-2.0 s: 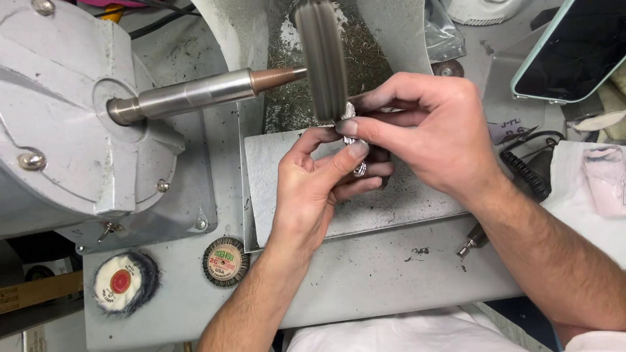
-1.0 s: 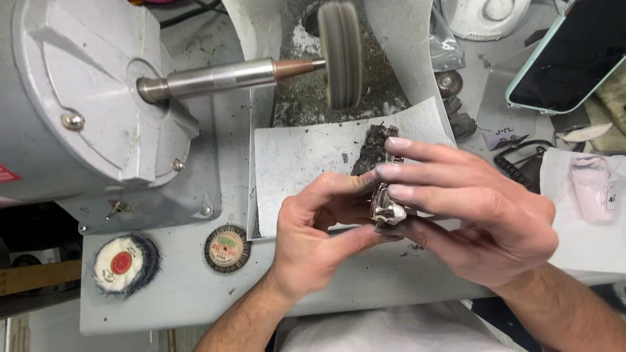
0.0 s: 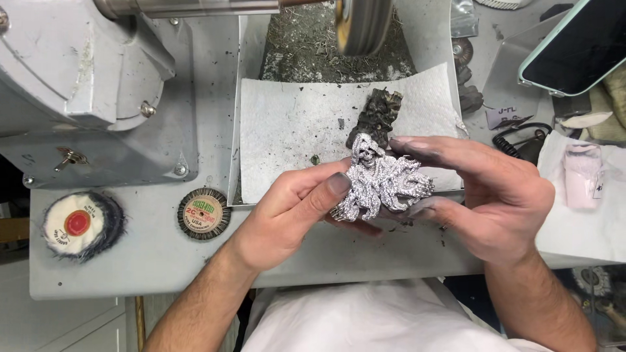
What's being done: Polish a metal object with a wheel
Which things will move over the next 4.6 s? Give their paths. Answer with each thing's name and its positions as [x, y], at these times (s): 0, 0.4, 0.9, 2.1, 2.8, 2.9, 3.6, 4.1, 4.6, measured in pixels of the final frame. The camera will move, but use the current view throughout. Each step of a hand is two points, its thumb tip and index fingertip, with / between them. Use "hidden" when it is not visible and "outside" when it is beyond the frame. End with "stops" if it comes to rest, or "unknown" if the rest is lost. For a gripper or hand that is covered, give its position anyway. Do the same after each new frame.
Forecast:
silver grim reaper pendant: [378, 183] [372, 185] [367, 184] [352, 164] [334, 143] [326, 132] [335, 74] [333, 62] [334, 64]
left hand: [342, 183]/[365, 176] [339, 189]/[361, 171] [335, 184]/[369, 186] [341, 187]/[358, 158] [333, 177]/[322, 105] [324, 167]/[311, 98] [336, 104]/[314, 62] [332, 83]/[310, 54] [332, 86]/[311, 55]
right hand: [417, 211]/[423, 148] [416, 215]/[430, 155] [409, 213]/[420, 156] [359, 186]/[375, 147] [348, 172]/[357, 125] [341, 160]/[350, 108] [350, 111]/[378, 69] [359, 90]/[393, 83] [361, 96]/[396, 86]

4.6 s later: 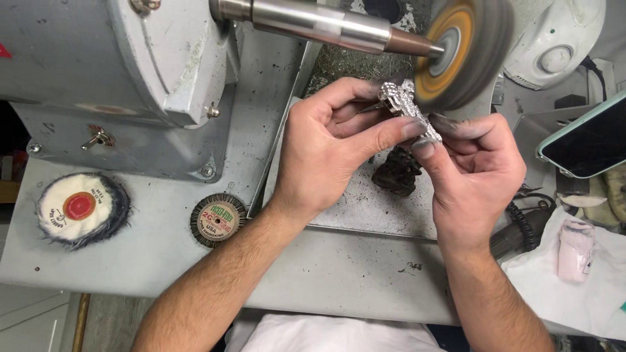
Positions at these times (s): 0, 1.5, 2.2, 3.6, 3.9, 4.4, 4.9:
silver grim reaper pendant: [407, 109] [407, 111] [416, 122] [429, 241] [420, 219] [412, 166] [423, 117]
left hand: [413, 131]/[394, 97] [424, 143]/[398, 97] [428, 155]/[401, 110] [422, 295]/[406, 226] [415, 264]/[386, 206] [413, 202]/[380, 160] [424, 131]/[389, 120]
right hand: [419, 141]/[452, 139] [417, 150]/[432, 128] [427, 163]/[438, 136] [433, 290]/[473, 228] [428, 263]/[460, 201] [425, 201]/[445, 151] [436, 133]/[468, 123]

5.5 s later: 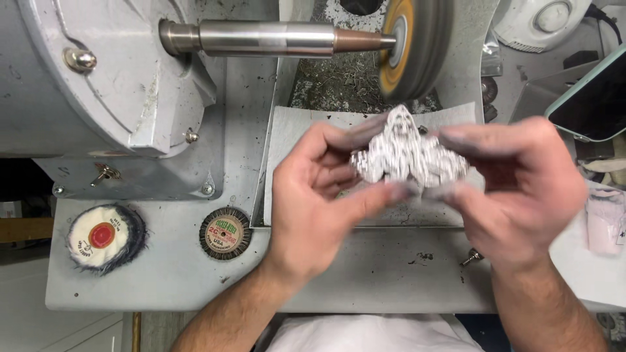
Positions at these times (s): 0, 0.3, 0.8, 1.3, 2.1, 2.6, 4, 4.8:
silver grim reaper pendant: [406, 154] [409, 226] [413, 260] [418, 265] [383, 234] [377, 231] [370, 225] [357, 206]
left hand: [404, 196]/[373, 147] [396, 277]/[380, 213] [396, 312]/[386, 250] [401, 330]/[387, 256] [371, 241]/[372, 209] [369, 236]/[372, 206] [357, 217]/[365, 164] [343, 178]/[347, 171]
right hand: [424, 198]/[470, 140] [423, 273]/[467, 223] [420, 297]/[475, 253] [425, 313]/[485, 262] [415, 250]/[438, 220] [412, 238]/[421, 220] [374, 214]/[346, 194] [385, 226]/[394, 181]

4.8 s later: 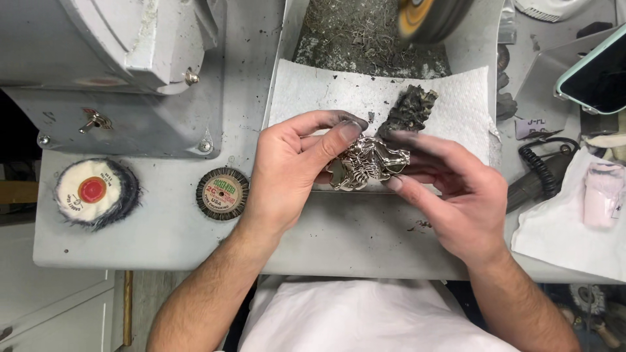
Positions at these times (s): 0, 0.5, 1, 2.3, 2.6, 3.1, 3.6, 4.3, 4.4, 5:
silver grim reaper pendant: [365, 161] [372, 149] [373, 154] [354, 123] [356, 84] [363, 50] [367, 35] [361, 34] [365, 31] [357, 27]
left hand: [354, 128]/[356, 125] [349, 122]/[368, 108] [347, 127]/[365, 104] [357, 92]/[350, 85] [356, 90]/[354, 42] [356, 62]/[358, 2] [365, 44]/[375, 5] [358, 40]/[366, 17] [361, 36]/[374, 15] [351, 35]/[367, 20]
right hand: [392, 184]/[404, 137] [407, 156]/[407, 133] [399, 160]/[399, 136] [381, 134]/[364, 125] [388, 103]/[365, 91] [396, 78]/[368, 72] [402, 63]/[369, 60] [393, 68]/[368, 65] stops

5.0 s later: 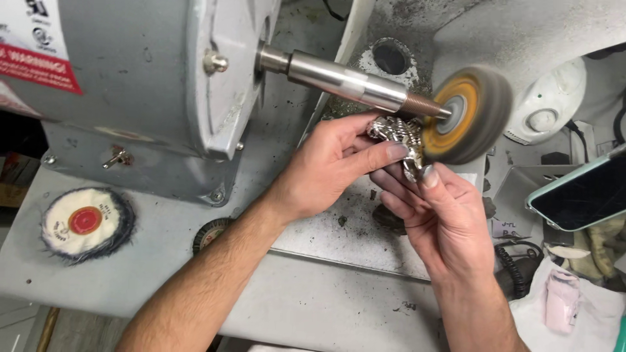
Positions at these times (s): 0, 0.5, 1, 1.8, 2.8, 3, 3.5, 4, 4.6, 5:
silver grim reaper pendant: [401, 139] [404, 138] [385, 182] [379, 184] [444, 174] [450, 174] [457, 176] [463, 174] [463, 200] [440, 191]
left hand: [404, 152]/[415, 141] [407, 152]/[422, 141] [372, 206]/[389, 143] [371, 202]/[384, 150] [430, 179]/[441, 163] [433, 176]/[443, 168] [443, 182]/[450, 166] [455, 187]/[457, 163] [444, 210]/[446, 173] [424, 190]/[430, 168]
right hand: [427, 174]/[399, 162] [432, 174]/[414, 175] [389, 229]/[376, 192] [391, 222]/[368, 196] [455, 186]/[446, 198] [460, 182]/[456, 198] [470, 182]/[472, 205] [478, 177]/[472, 198] [473, 227]/[456, 210] [447, 215]/[425, 196]

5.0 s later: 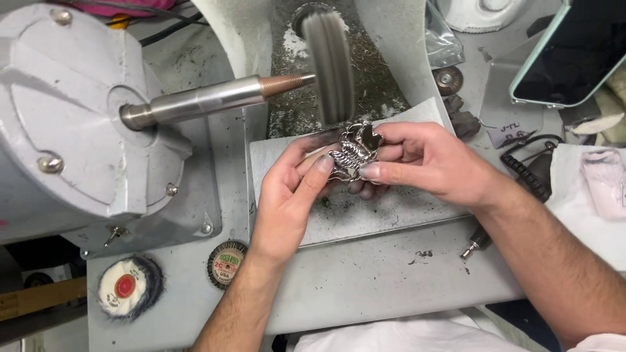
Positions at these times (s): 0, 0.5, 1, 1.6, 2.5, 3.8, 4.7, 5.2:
silver grim reaper pendant: [353, 154] [364, 119] [366, 120] [366, 127] [367, 123] [370, 134] [371, 96] [373, 94]
left hand: [328, 163]/[338, 135] [347, 149]/[362, 123] [349, 150]/[365, 126] [353, 162]/[356, 126] [354, 155]/[362, 132] [358, 180]/[347, 133] [350, 132]/[359, 117] [355, 132]/[361, 114]
right hand: [368, 174]/[349, 163] [375, 120]/[378, 140] [376, 114]/[385, 139] [379, 124]/[388, 148] [376, 113]/[392, 140] [389, 141]/[386, 156] [378, 97]/[385, 126] [380, 97]/[390, 126]

